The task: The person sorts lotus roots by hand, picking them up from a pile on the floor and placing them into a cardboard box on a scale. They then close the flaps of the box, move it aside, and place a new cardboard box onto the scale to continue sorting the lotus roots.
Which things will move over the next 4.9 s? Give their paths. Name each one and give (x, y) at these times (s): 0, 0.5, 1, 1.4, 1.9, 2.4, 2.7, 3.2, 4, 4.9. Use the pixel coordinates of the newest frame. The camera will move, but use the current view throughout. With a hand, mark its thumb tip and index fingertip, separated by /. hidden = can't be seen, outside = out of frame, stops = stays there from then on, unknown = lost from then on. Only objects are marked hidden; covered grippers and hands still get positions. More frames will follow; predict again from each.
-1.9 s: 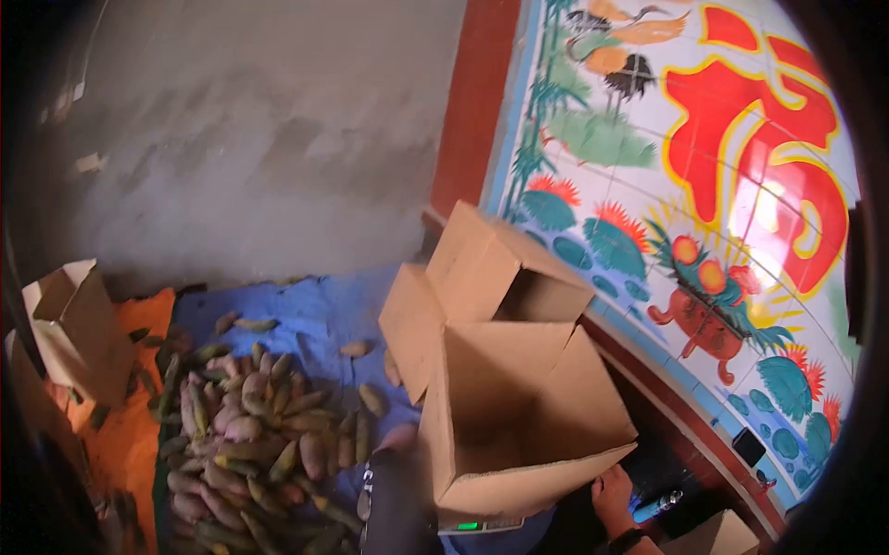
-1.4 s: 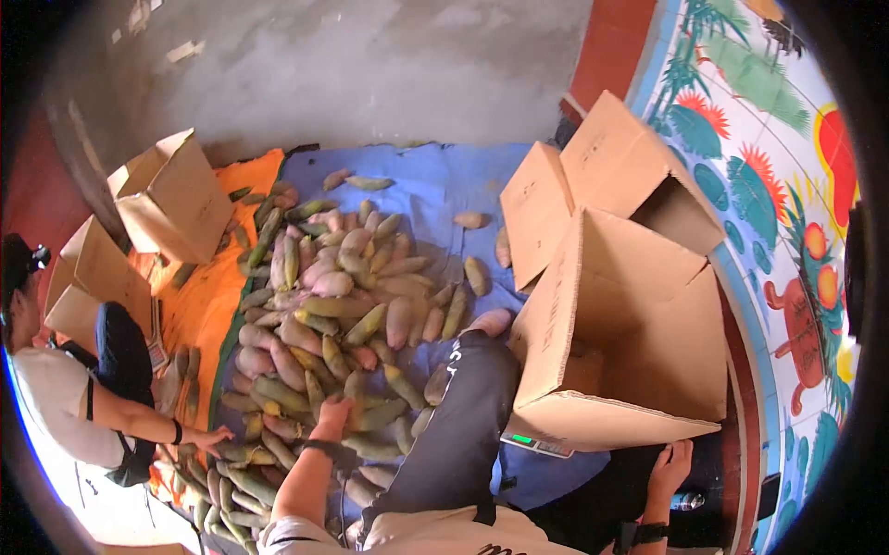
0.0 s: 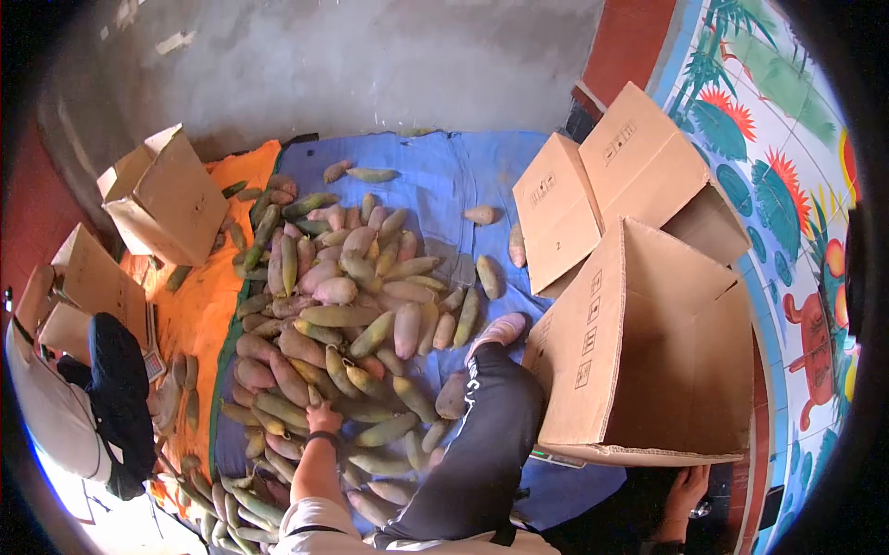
long olive-green root: (358, 409) (356, 409) (345, 390) (384, 308) (584, 360) (596, 384) (601, 395) stops
left hand: (336, 415)/(328, 399) (340, 416)/(339, 408) (334, 401)/(325, 388) (369, 367)/(366, 344) (639, 435)/(658, 410) (617, 453)/(641, 411) (621, 448)/(650, 405) (641, 455)/(646, 398) (643, 458)/(651, 397) (629, 455)/(636, 383)
right hand: (689, 471)/(697, 452) (689, 470)/(698, 452) (693, 478)/(694, 474) (695, 477)/(695, 475) (692, 477)/(694, 472) (705, 483)/(707, 478) (712, 518)/(714, 515) unknown

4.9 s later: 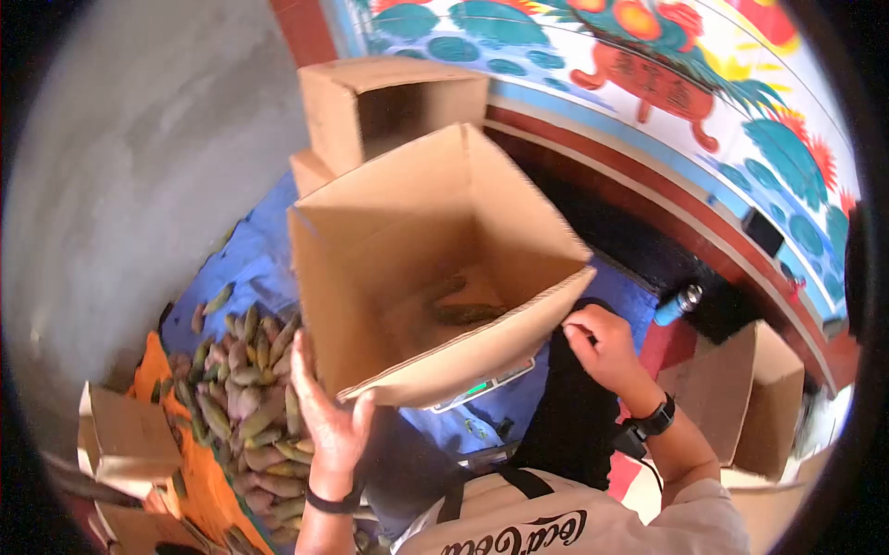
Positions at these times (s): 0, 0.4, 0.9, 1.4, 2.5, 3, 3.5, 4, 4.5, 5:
plump pink root: hidden hidden (314, 528) (314, 528) (316, 530) (317, 520) (329, 527) (334, 500) (243, 407) (306, 385)
left hand: (376, 388)/(297, 344) (322, 408)/(278, 385) (349, 488)/(334, 481) (346, 514)/(336, 520) (333, 519)/(320, 523) (346, 512)/(338, 512) (338, 518)/(345, 525) (347, 499)/(352, 497) (258, 429)/(256, 404) (349, 391)/(294, 333)
right hand: (573, 330)/(573, 326) (585, 308)/(583, 308) (601, 273)/(597, 265) (598, 279)/(601, 261) (601, 273)/(605, 265) (605, 275)/(607, 264) (611, 277)/(613, 267) (592, 282)/(592, 276) (578, 290)/(578, 274) (578, 292)/(576, 275)

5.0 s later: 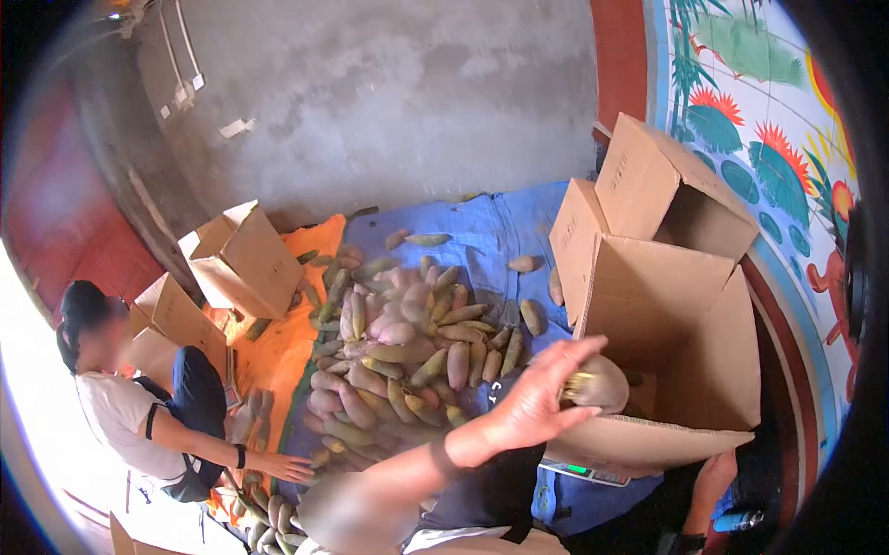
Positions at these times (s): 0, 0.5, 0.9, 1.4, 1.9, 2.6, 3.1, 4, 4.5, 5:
yellowish-green root: hidden hidden hidden (377, 438) (377, 438) (378, 439) (434, 441) (610, 391) hidden hidden
left hand: (593, 407)/(601, 340) (499, 380)/(493, 359) (424, 449)/(415, 447) (398, 483)/(386, 471) (377, 452)/(358, 432) (374, 440)/(363, 433) (419, 437)/(421, 436) (570, 418)/(591, 385) (454, 412)/(453, 401) (412, 474)/(409, 470)

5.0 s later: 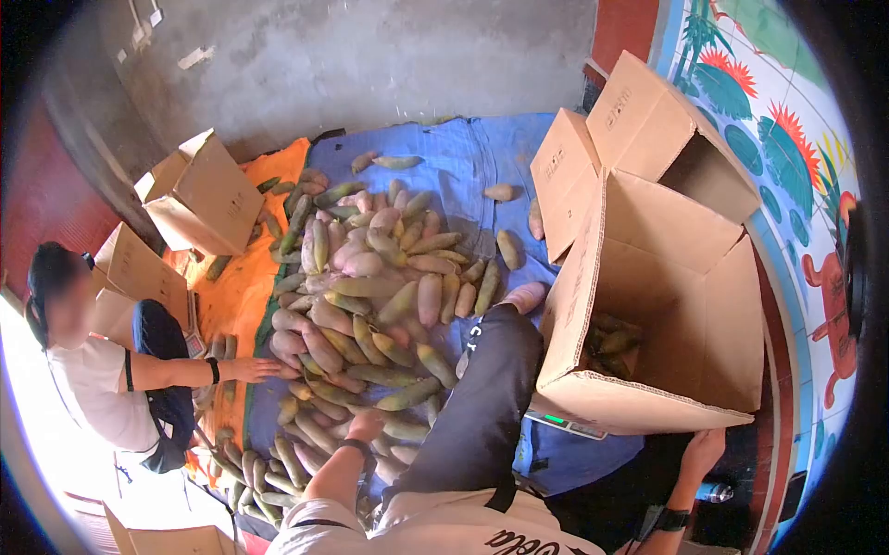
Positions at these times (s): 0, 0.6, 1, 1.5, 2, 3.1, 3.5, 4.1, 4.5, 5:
large green root with a yellow end: (410, 395) (410, 395) (411, 397) (413, 396) (415, 401) (486, 287) (626, 320) hidden hidden hidden
left hand: (384, 423)/(380, 418) (383, 413)/(372, 399) (389, 409)/(373, 390) (396, 412)/(383, 396) (401, 419)/(387, 405) (464, 339)/(460, 321) (587, 362)/(590, 303) (530, 327)/(536, 295) (411, 380)/(404, 371) (385, 427)/(383, 413)

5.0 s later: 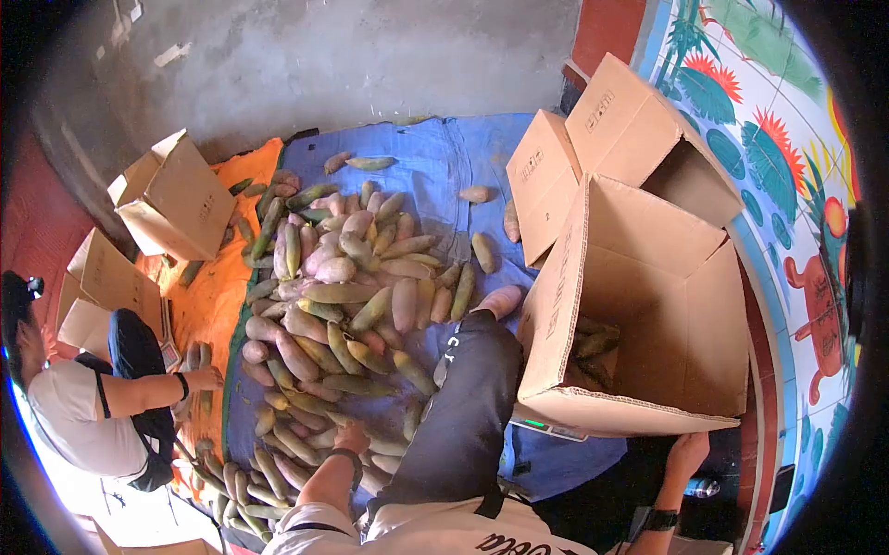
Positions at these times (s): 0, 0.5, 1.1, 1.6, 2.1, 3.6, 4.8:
tapered green-brown root: (381, 441) (384, 440) (385, 441) (377, 432) (372, 372) hidden hidden
left hand: (365, 437)/(361, 422) (374, 441)/(377, 429) (385, 445)/(386, 438) (387, 437)/(390, 428) (383, 381)/(365, 365) (585, 402)/(599, 365) (355, 400)/(351, 396)

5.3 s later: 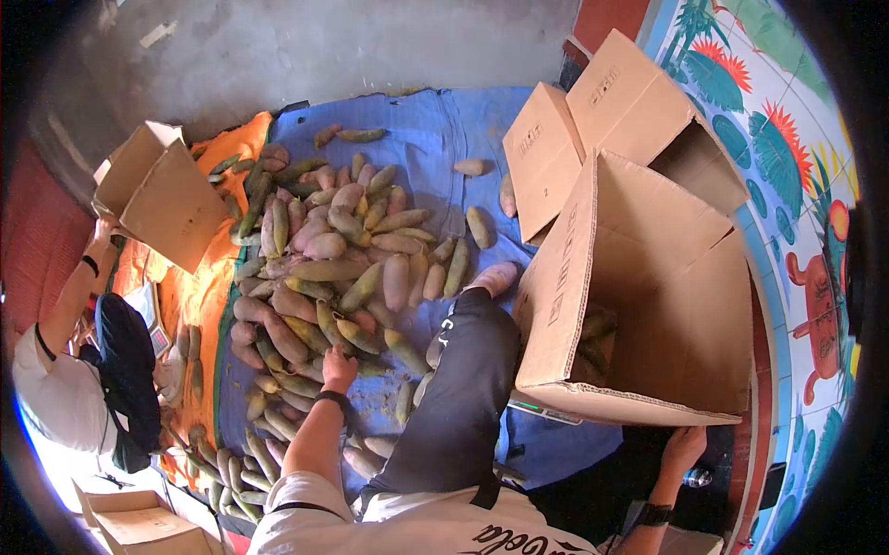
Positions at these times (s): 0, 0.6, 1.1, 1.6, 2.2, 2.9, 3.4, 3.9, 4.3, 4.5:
short yellow-brown root: hidden hidden hidden hidden (372, 352) (373, 369) (447, 222) (655, 376) hidden hidden
left hand: (353, 360)/(341, 346) (349, 337)/(338, 318) (334, 320)/(326, 298) (337, 322)/(333, 317) (360, 352)/(358, 345) (362, 344)/(358, 345) (352, 222)/(365, 215) (623, 310)/(628, 305) (415, 289)/(418, 282) (370, 319)/(371, 315)
right hand: (689, 422)/(695, 413) (690, 424)/(696, 414) (685, 434)/(696, 426) (679, 436)/(697, 426) (685, 423)/(690, 415) stops

